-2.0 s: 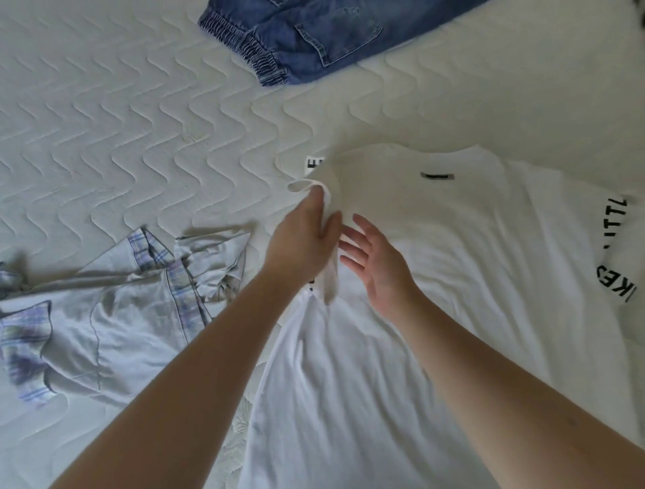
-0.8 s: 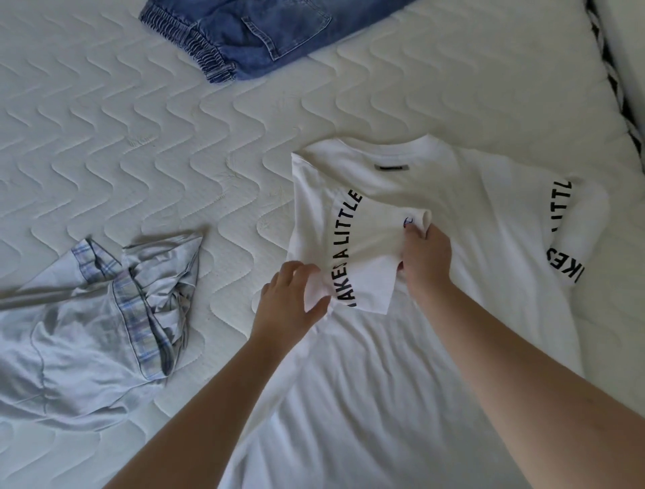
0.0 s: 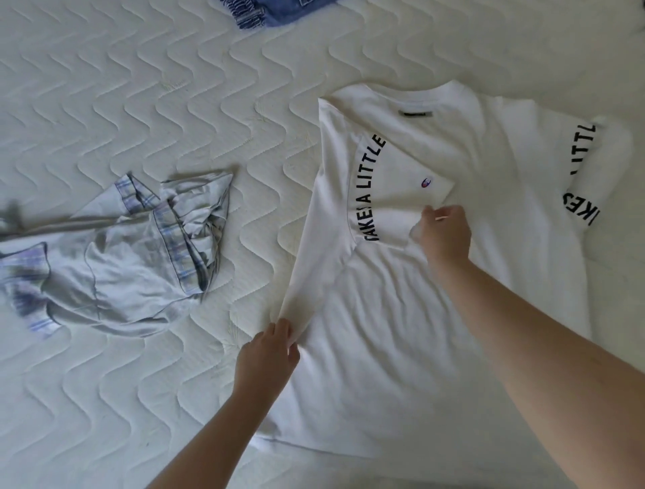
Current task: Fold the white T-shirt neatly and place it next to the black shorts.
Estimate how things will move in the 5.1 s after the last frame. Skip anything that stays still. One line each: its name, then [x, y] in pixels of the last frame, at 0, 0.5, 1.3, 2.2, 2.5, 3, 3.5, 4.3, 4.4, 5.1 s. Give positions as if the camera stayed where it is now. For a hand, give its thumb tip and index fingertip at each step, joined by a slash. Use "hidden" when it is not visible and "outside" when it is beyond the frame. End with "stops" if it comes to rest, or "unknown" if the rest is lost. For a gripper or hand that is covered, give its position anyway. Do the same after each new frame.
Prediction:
white T-shirt with black lettering: [443, 272] [446, 268] [451, 259] [450, 266] [447, 266] [443, 284] [443, 284] [455, 293] [457, 295] [463, 315]
left hand: [295, 347]/[286, 339] [335, 364]/[331, 340] [312, 417]/[298, 408] [305, 450]/[298, 418] [291, 459]/[294, 458] outside outside/[288, 480] outside outside outside
right hand: [427, 208]/[431, 215] [332, 300]/[328, 303] [350, 400]/[360, 402] [349, 441]/[344, 451] [355, 442]/[358, 464] [359, 482]/outside [388, 453]/[405, 476] [590, 467]/[592, 468] [595, 470]/[591, 472] outside

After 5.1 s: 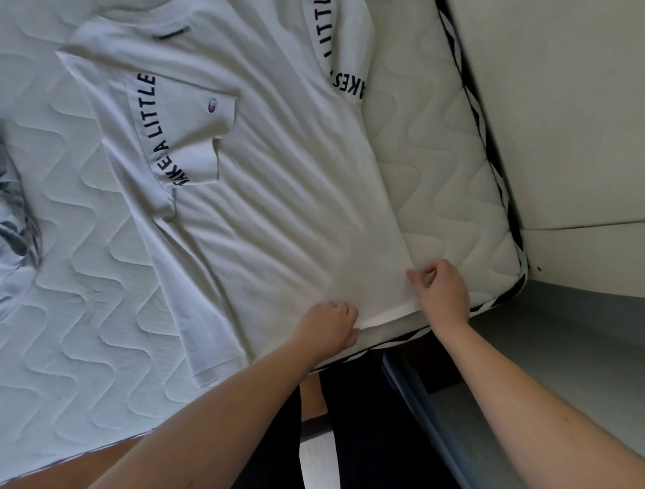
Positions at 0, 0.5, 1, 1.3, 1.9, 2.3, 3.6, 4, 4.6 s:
white T-shirt with black lettering: [267, 181] [249, 178] [253, 175] [252, 171] [262, 167] [257, 164] [254, 175] [253, 176] [243, 175]
left hand: [354, 326]/[345, 314] [225, 230]/[226, 220] [160, 212]/[154, 213] [170, 202]/[173, 193] [73, 69]/[69, 38] [68, 54]/[70, 57] [196, 180]/[192, 168] [166, 180]/[188, 172] [151, 167]/[160, 156]
right hand: [410, 271]/[425, 276] [261, 191]/[269, 185] [194, 165]/[209, 166] [203, 131]/[210, 123] [152, 101]/[151, 85] [134, 84]/[147, 83] [191, 87]/[209, 78] [213, 90]/[223, 92] [166, 135]/[153, 122]

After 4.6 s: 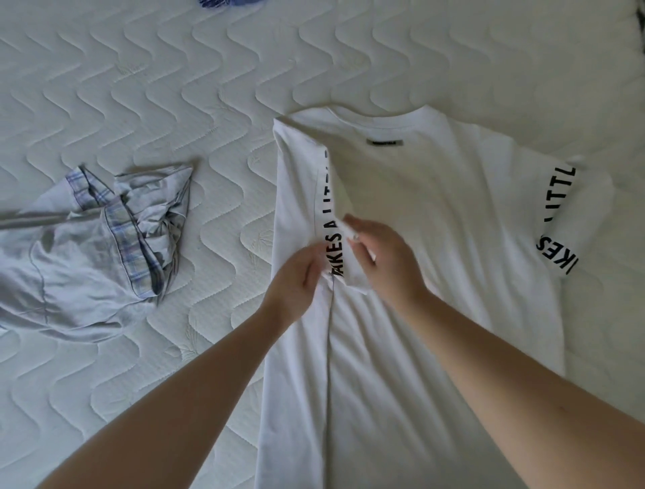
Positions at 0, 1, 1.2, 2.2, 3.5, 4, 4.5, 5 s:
white T-shirt with black lettering: [411, 308] [414, 303] [415, 298] [414, 287] [416, 308] [416, 307] [411, 319] [410, 335]
left hand: [316, 257]/[326, 246] [290, 238]/[289, 226] [278, 199]/[274, 205] [279, 129]/[282, 135] [285, 271]/[274, 280] [286, 293]/[269, 292] [266, 380]/[277, 391] outside/[281, 461]
right hand: [354, 240]/[347, 223] [364, 285]/[362, 258] [366, 288]/[365, 249] [360, 284]/[348, 251] [365, 280]/[373, 278] [368, 304]/[373, 305] [314, 375]/[325, 392] [310, 462]/[311, 481]

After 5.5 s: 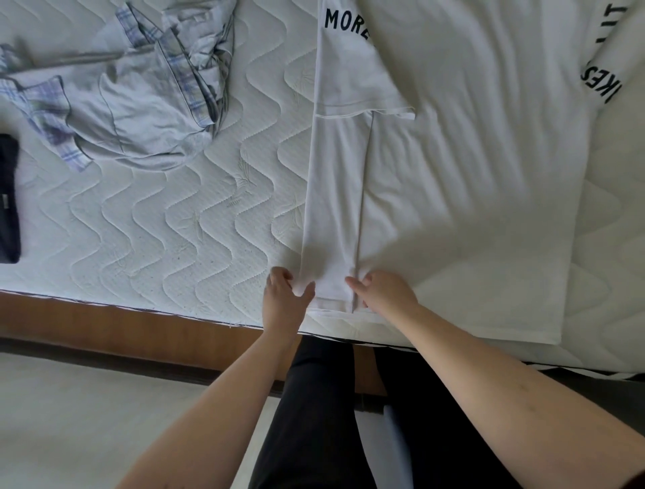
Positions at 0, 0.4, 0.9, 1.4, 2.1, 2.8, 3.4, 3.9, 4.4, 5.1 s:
white T-shirt with black lettering: [446, 133] [462, 138] [462, 138] [489, 119] [512, 112] [535, 93] [510, 110] [548, 95] [547, 64] [457, 112]
left hand: [314, 285]/[294, 282] [367, 222]/[364, 208] [475, 116]/[487, 89] [549, 62]/[580, 11] outside outside outside outside outside outside
right hand: [350, 277]/[364, 300] [427, 202]/[425, 210] [576, 119]/[589, 113] [611, 54]/[609, 55] [636, 75]/outside [634, 98]/outside [617, 143]/[631, 150] outside [617, 76]/outside [483, 141]/[487, 103]

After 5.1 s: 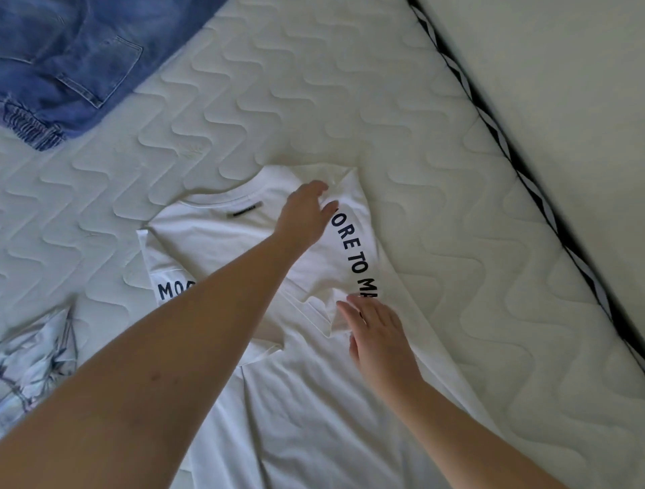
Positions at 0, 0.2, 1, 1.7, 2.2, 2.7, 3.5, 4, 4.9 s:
white T-shirt with black lettering: [312, 343] [311, 340] [303, 339] [302, 335] [303, 334] [304, 333] [301, 339] [302, 350] [310, 379]
left hand: [335, 202]/[323, 190] [361, 186]/[338, 182] [337, 183]/[348, 165] [352, 204]/[337, 207] [309, 223]/[308, 214] [332, 181]/[317, 173] [336, 175]/[342, 168] [350, 260]/[346, 281] [458, 427]/[446, 410]
right hand: [358, 344]/[342, 308] [359, 333]/[354, 316] [342, 303]/[332, 301] [336, 311]/[329, 303] [335, 320]/[329, 308] [334, 328]/[324, 302] [321, 319]/[310, 303] [399, 384]/[402, 336] outside

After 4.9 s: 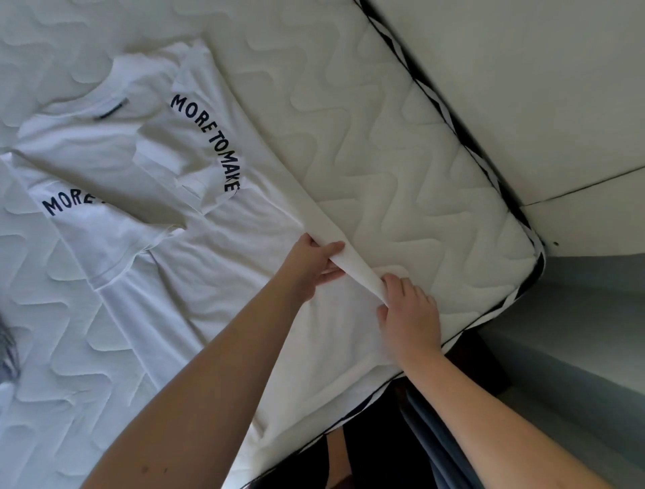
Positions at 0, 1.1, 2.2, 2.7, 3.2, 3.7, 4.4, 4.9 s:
white T-shirt with black lettering: [207, 237] [202, 249] [194, 256] [186, 245] [195, 236] [193, 239] [183, 240] [182, 252]
left hand: [342, 244]/[336, 239] [336, 328]/[334, 325] [288, 321]/[293, 338] [206, 243]/[226, 254] [234, 175]/[243, 186] [208, 188]/[206, 196] [295, 279]/[284, 274] [331, 355]/[321, 341]
right hand: [388, 310]/[390, 285] [389, 348]/[388, 337] [371, 343]/[365, 320] [299, 311]/[307, 295] [297, 297]/[312, 299] [303, 302]/[309, 301] [335, 360]/[342, 347] [382, 372]/[380, 341]

